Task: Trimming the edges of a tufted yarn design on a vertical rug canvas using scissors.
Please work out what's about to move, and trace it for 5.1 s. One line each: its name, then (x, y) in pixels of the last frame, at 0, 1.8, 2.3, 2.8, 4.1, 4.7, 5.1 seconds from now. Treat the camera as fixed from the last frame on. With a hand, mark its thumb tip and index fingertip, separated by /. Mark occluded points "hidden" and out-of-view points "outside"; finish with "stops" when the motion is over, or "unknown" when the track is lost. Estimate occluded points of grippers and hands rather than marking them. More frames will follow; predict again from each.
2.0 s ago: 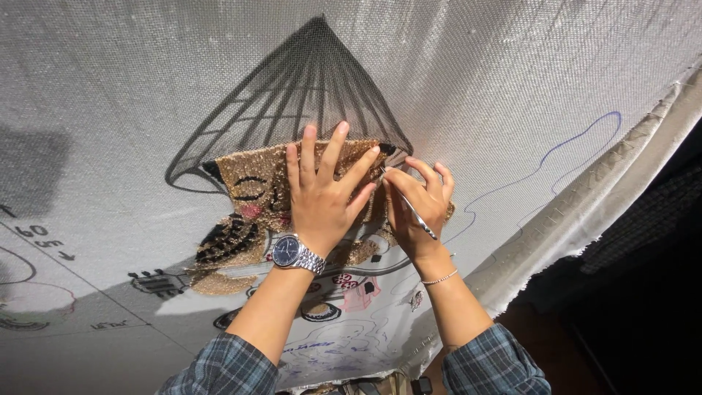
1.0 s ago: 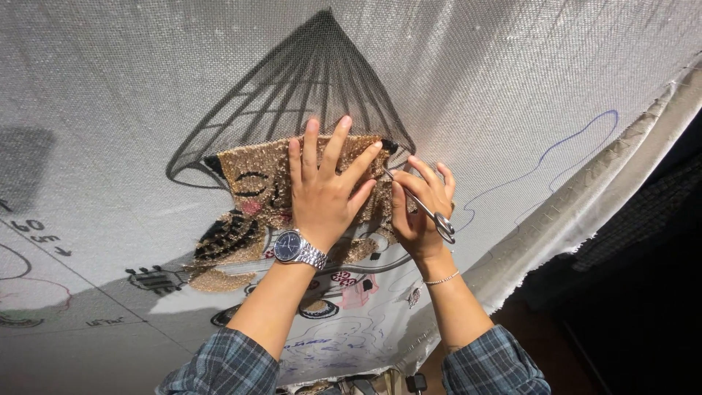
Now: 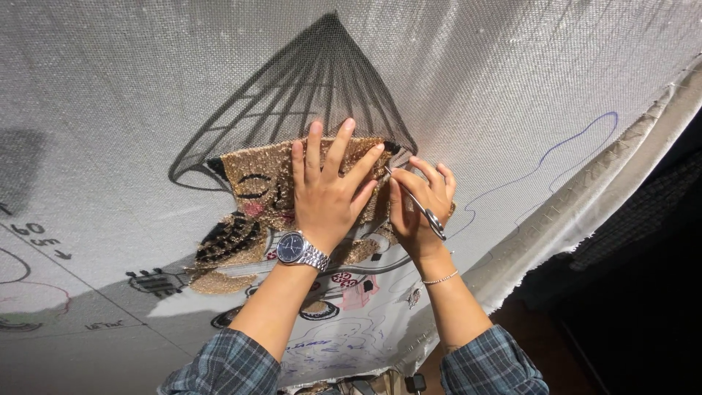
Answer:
silver metal scissors: (418, 204) hidden hidden hidden (458, 204) (457, 192) (456, 194)
left hand: (374, 179)/(380, 147) (372, 171)/(362, 134) (372, 166)/(367, 134) (382, 164)/(378, 131) (399, 175)/(390, 149) (398, 174)/(388, 143) (395, 175)/(388, 141)

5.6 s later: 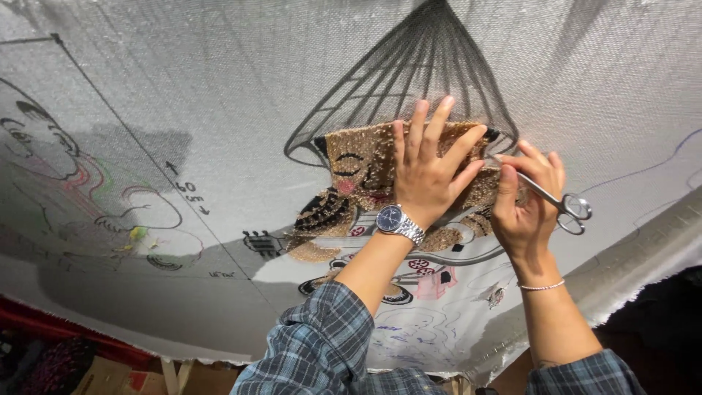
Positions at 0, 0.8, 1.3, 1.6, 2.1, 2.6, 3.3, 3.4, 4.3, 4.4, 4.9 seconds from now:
silver metal scissors: (541, 192) (530, 191) (520, 195) (520, 193) (525, 197) (529, 197) (524, 192) (523, 191) (522, 192) (529, 195) (528, 193)
right hand: (506, 164)/(506, 160) (503, 164)/(506, 156) (491, 163)/(497, 153) (496, 165)/(499, 158) (500, 164)/(503, 158) stops

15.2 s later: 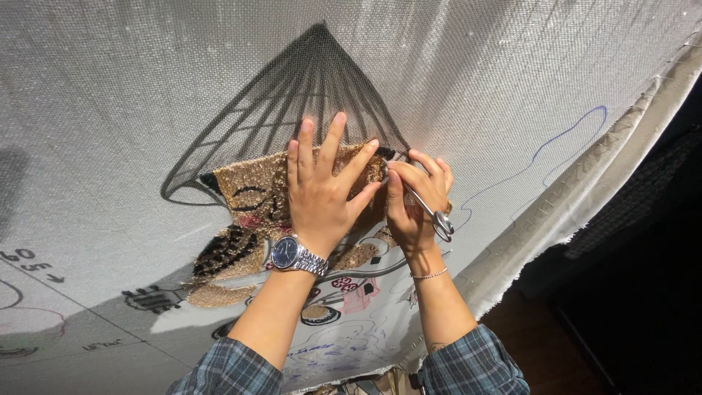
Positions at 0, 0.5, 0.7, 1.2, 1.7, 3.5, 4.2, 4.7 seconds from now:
silver metal scissors: (420, 201) (422, 204) (418, 201) (417, 203) (421, 204) hidden hidden (653, 291)
left hand: (377, 184)/(375, 143) (378, 184)/(376, 144) (378, 185)/(376, 144) (377, 186)/(375, 144) (377, 186)/(375, 144) (381, 198)/(369, 199) (375, 200)/(365, 198) (382, 201)/(373, 202)
right hand: (391, 172)/(391, 166) (393, 175)/(394, 169) (390, 172)/(391, 165) (388, 173)/(389, 168) (391, 175)/(391, 170) (628, 292)/(597, 284) unknown

